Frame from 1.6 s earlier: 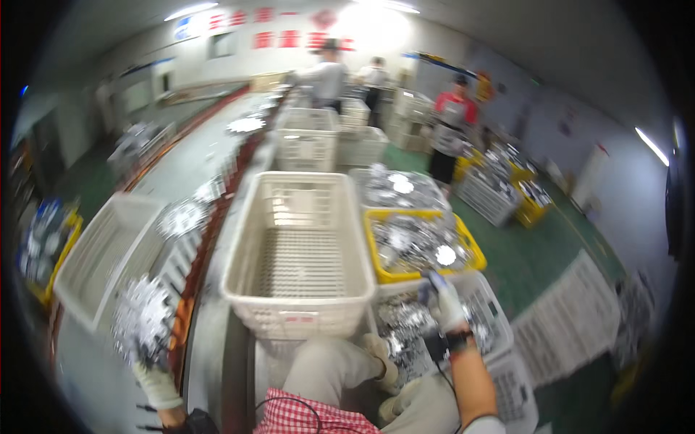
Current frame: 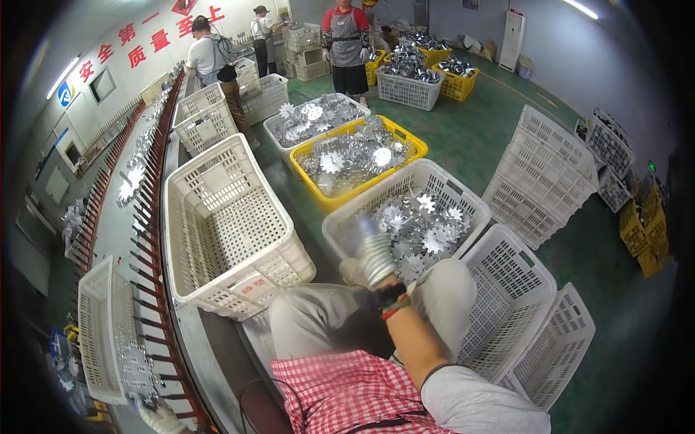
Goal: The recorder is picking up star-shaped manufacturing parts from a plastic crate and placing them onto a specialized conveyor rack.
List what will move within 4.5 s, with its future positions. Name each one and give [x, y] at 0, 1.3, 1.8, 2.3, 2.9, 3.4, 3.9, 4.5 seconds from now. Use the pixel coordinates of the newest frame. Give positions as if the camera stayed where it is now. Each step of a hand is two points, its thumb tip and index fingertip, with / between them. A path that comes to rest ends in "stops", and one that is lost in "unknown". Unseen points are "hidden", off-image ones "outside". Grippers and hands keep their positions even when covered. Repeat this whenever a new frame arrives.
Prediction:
silver star-shaped disc: hidden [313, 187] [199, 238] [133, 272] [98, 234] [98, 234] hidden hidden
silver star-shaped disc: hidden hidden hidden hidden [217, 241] [133, 265] [140, 289] [121, 245]
left hand: [146, 398]/[136, 394] [180, 292]/[171, 274] [218, 242]/[223, 235] [123, 297]/[127, 293] [187, 268]/[178, 251] [135, 275]/[141, 270] [137, 292]/[133, 283] [114, 262]/[99, 250]
right hand: [351, 224]/[350, 221] [329, 198]/[336, 176] [413, 183]/[405, 184] [392, 175]/[383, 181] [305, 237]/[293, 206] [429, 183]/[418, 187] [389, 201]/[381, 205] [364, 202]/[361, 201]

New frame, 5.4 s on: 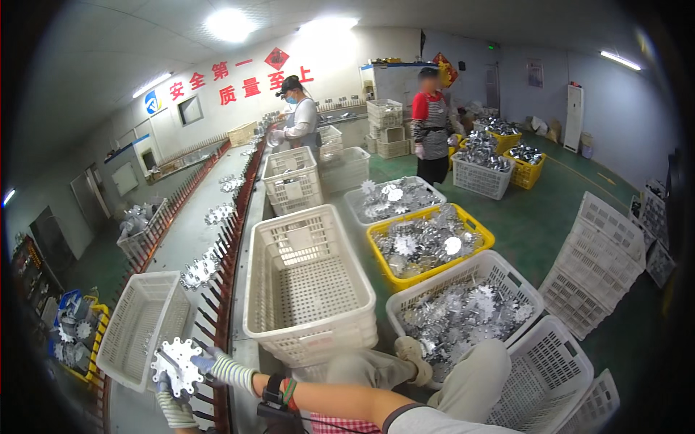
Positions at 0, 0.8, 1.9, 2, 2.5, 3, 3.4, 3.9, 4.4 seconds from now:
silver star-shaped disc: [177, 366] [186, 328] hidden hidden hidden hidden hidden hidden hidden
silver star-shaped disc: hidden [424, 307] [202, 323] [217, 299] [192, 320] [153, 317] [361, 236] [454, 308] hidden
silver star-shaped disc: hidden hidden hidden hidden hidden hidden [195, 289] [162, 292] [389, 345]
left hand: [162, 375]/[163, 366] [234, 367]/[216, 341] [201, 357]/[200, 343] [213, 338]/[215, 327] [179, 338]/[179, 333] [147, 342]/[135, 327] [191, 293]/[195, 286] [159, 307]/[156, 296] [360, 354]/[357, 342]
right hand: [191, 356]/[202, 350] [444, 308]/[437, 308] [226, 341]/[225, 324] [236, 308]/[235, 298] [215, 319]/[200, 314] [176, 307]/[174, 306] [383, 245]/[381, 241] [464, 307]/[460, 310] [415, 339]/[406, 331]

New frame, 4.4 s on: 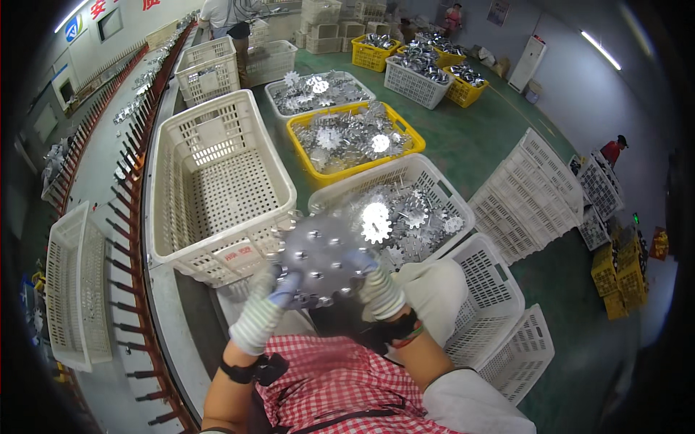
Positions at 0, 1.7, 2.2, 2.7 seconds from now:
silver star-shaped disc: hidden hidden [105, 200] [83, 227]
left hand: [289, 275]/[283, 257] [197, 239]/[193, 229] [105, 212]/[111, 206] [80, 243]/[82, 233]
right hand: [353, 251]/[341, 241] [343, 205]/[335, 209] [338, 209]/[330, 211] [332, 208]/[323, 210]

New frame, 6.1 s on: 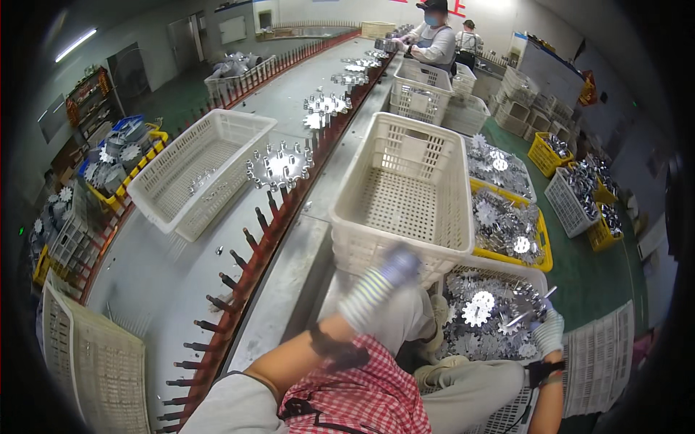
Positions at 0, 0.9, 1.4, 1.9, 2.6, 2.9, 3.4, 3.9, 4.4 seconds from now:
silver star-shaped disc: [529, 309] hidden hidden [372, 230] [303, 146] hidden hidden hidden hidden
right hand: [535, 318]/[542, 298] [557, 274]/[560, 271] [614, 371]/[608, 374] [512, 314]/[513, 270] [547, 304]/[546, 296] [527, 305]/[534, 295] [533, 294]/[526, 286] [528, 291]/[522, 282] [523, 280]/[518, 274]

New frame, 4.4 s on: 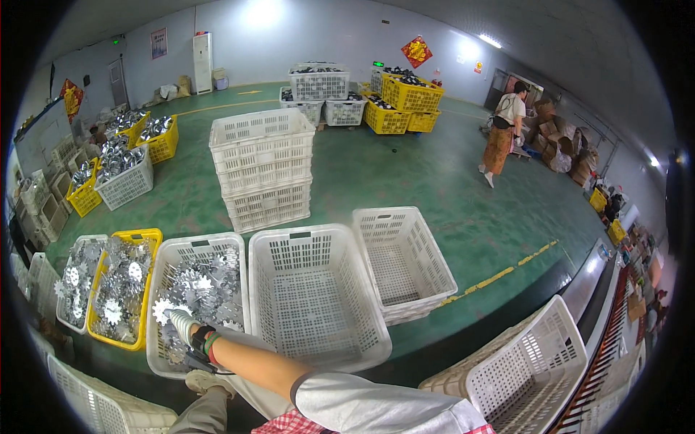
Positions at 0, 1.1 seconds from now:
left hand: [163, 381]/[152, 366] outside/[121, 433]
right hand: [162, 309]/[159, 312] [146, 404]/[128, 378]

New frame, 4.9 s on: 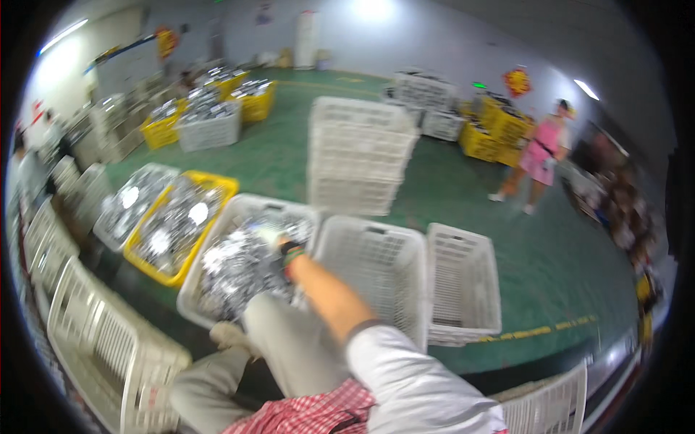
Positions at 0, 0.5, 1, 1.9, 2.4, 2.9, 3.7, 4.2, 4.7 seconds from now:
silver star-shaped disc: hidden hidden hidden hidden hidden hidden [237, 181] [147, 283] hidden
right hand: [267, 228]/[266, 225] [208, 241]/[211, 242] [249, 253]/[238, 248] [114, 393]/[98, 377] [132, 416]/[136, 422] [114, 403]/[96, 365] [243, 183]/[249, 157] [174, 330]/[161, 240] unknown

